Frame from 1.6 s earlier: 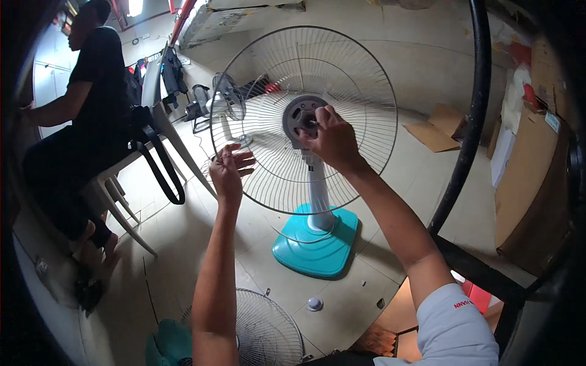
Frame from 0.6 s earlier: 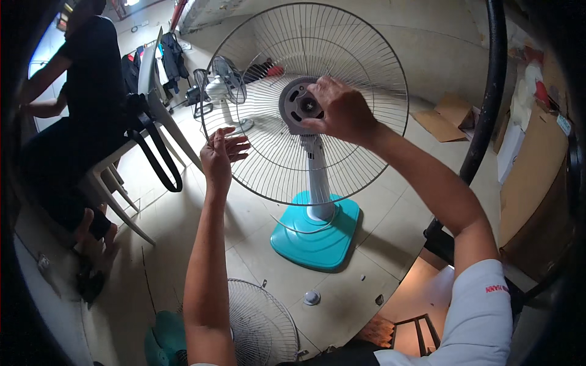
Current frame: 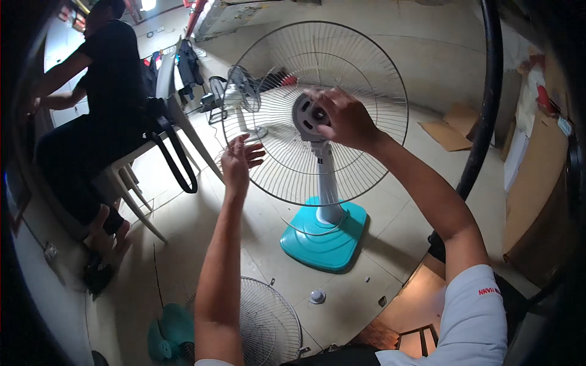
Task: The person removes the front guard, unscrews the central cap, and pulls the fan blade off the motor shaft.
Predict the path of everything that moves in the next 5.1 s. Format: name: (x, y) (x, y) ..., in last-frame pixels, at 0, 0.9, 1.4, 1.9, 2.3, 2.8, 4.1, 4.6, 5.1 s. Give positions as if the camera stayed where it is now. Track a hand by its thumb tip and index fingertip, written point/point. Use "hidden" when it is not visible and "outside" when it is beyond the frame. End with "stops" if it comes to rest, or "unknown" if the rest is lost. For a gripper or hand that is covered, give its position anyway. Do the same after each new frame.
white wire rear fan guard: (315, 113) (317, 113) (316, 114) (319, 114) (317, 113) (316, 115) (317, 114) (306, 110) (264, 231)
grey lobed guard lock nut: (319, 114) (317, 117) (316, 116) (320, 114) (320, 113) (320, 115) (321, 109) (313, 130) (355, 253)
left hand: (238, 137)/(249, 136) (295, 195)/(288, 187) (293, 198)/(285, 189) (293, 199)/(287, 190) (296, 199)/(290, 190) (297, 198)/(289, 189) (302, 191)/(293, 176) (292, 216)/(281, 191) (255, 327)/(248, 303)
right hand: (319, 125)/(311, 89) (323, 122)/(308, 109) (316, 108)/(299, 111) (318, 84)/(307, 83) (319, 91)/(306, 89) (319, 96)/(304, 98) (328, 105)/(326, 98) (328, 135)/(317, 113) (373, 243)/(361, 229)

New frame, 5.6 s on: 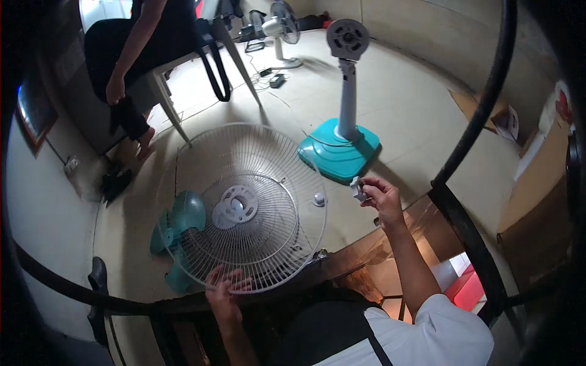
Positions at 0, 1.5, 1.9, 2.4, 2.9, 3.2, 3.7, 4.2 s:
white wire rear fan guard: (240, 205) (187, 247) (228, 220) (235, 218) (234, 216) (237, 213) (236, 210) (258, 214)
grey lobed guard lock nut: (358, 189) (240, 257) (285, 241) (296, 238) (294, 239) (297, 240) (290, 238) (313, 242)
round white blade cap: (319, 199) (333, 203) (323, 207) (309, 213) (293, 220) (297, 222) (290, 218) (313, 223)
left hand: (227, 280)/(220, 266) (193, 327)/(193, 307) (217, 292)/(221, 280) (230, 295)/(228, 285) (224, 294)/(222, 283) (224, 290)/(223, 280) (216, 288)/(215, 275) (238, 289)/(236, 280)
right hand: (366, 186)/(361, 180) (339, 194)/(331, 193) (300, 208)/(297, 199) (286, 226)/(286, 222) (292, 175)/(290, 177) (414, 206)/(412, 211) (394, 202)/(390, 194) (343, 179)/(334, 186)

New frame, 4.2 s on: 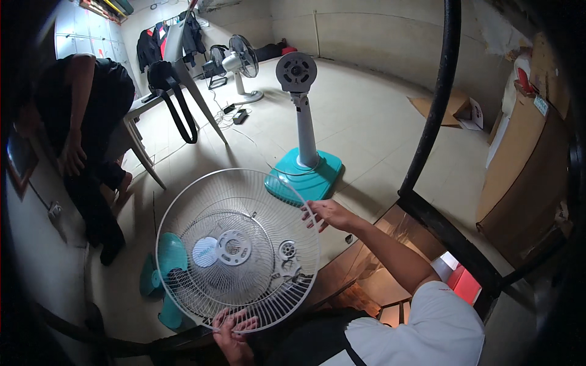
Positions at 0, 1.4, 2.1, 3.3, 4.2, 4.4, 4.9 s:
white wire rear fan guard: (234, 248) (158, 285) (145, 251) (155, 277) (162, 268) (163, 269) (168, 269)
grey lobed guard lock nut: (289, 266) (208, 290) hidden (201, 291) (211, 285) (216, 288) (220, 287)
round white blade cap: (287, 249) (201, 274) hidden (195, 274) (207, 268) (211, 271) (216, 269)
white fan stand with motor and teal base: (305, 131) (305, 131) (305, 131) (310, 144) (316, 145) (318, 142) (345, 134)
left hand: (226, 318)/(224, 311) (174, 355)/(175, 345) (142, 334)/(141, 321) (179, 360)/(166, 340) (170, 344)/(167, 331) (173, 350)/(169, 333) (185, 360)/(172, 335)
right hand: (308, 205)/(301, 212) (392, 88)/(384, 85) (402, 184)/(399, 178) (298, 134)/(314, 120) (305, 132)/(309, 128) (311, 120)/(318, 119) (336, 118)/(353, 114)

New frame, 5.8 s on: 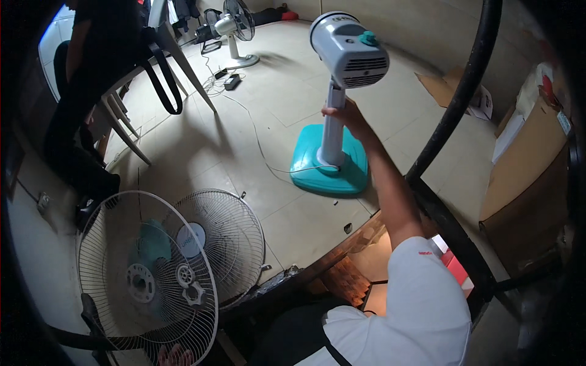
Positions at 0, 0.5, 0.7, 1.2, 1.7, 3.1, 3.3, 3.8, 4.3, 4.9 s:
white wire rear fan guard: (141, 283) (147, 269) (150, 270) (152, 265) (160, 271) (146, 283) (146, 284) (143, 284) (140, 283) (135, 281)
grey lobed guard lock nut: (193, 294) (201, 283) (207, 287) (205, 279) (213, 282) (171, 285) (171, 285) (170, 288) stops
round white blade cap: (185, 274) (195, 264) (200, 267) (200, 261) (208, 264) (166, 272) (165, 273) (163, 275) stops
white fan stand with motor and teal base: (333, 128) (341, 146) (332, 149) (312, 142) (309, 129) (310, 138) stops
left hand: outside/(163, 346) (189, 363)/(174, 339) (171, 361)/(166, 340) (173, 351)/(171, 333) (168, 344)/(168, 331) (166, 338)/(159, 327) (154, 347)/(161, 337) (169, 333)/(175, 322) (176, 323)/(182, 311) (177, 314)/(183, 301)
right hand: (324, 111)/(327, 106) (326, 121)/(354, 121) (319, 139)/(327, 121) (292, 135)/(318, 124) (292, 125)/(315, 114) (324, 192)/(322, 188) (356, 123)/(355, 118) (349, 59)/(348, 53) outside (337, 46)/(338, 45)

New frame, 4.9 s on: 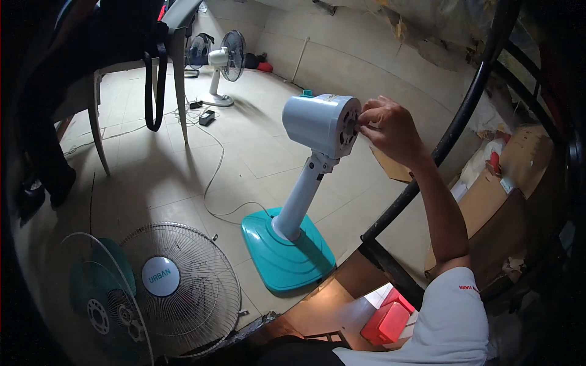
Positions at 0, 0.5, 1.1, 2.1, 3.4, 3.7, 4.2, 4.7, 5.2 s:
white wire rear fan guard: (99, 315) (109, 322) (276, 307) stops
left hand: (155, 361)/(155, 345) (176, 355)/(170, 336) (342, 138)/(359, 121) (351, 147)/(357, 130) (346, 130)/(352, 126) (344, 139)/(354, 132) (317, 186)/(331, 177) (341, 290)/(347, 281) (335, 141)/(346, 129)
right hand: (362, 127)/(362, 125) (415, 122)/(411, 135) (316, 216)/(319, 206) (357, 225)/(357, 222) (354, 137)/(355, 129) (355, 136)/(356, 129) (339, 196)/(342, 189) (381, 192)/(384, 181) (400, 204)/(403, 200)

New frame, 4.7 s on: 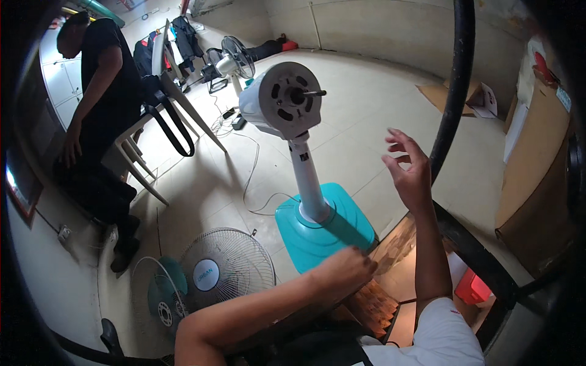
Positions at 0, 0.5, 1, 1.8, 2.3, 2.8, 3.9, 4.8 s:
left hand: (365, 274)/(375, 262) (266, 127)/(265, 111) (287, 95)/(287, 88) (316, 181)/(310, 175) (295, 100)/(302, 88) (307, 156)/(311, 150) (298, 91)/(300, 85) (292, 88)/(293, 83)
right hand: (389, 151)/(389, 135) (433, 155)/(435, 148) (371, 212)/(373, 211) (366, 235)/(368, 234) (359, 237)/(362, 237) (368, 235)/(370, 235) (366, 186)/(365, 183) (339, 64)/(332, 68)

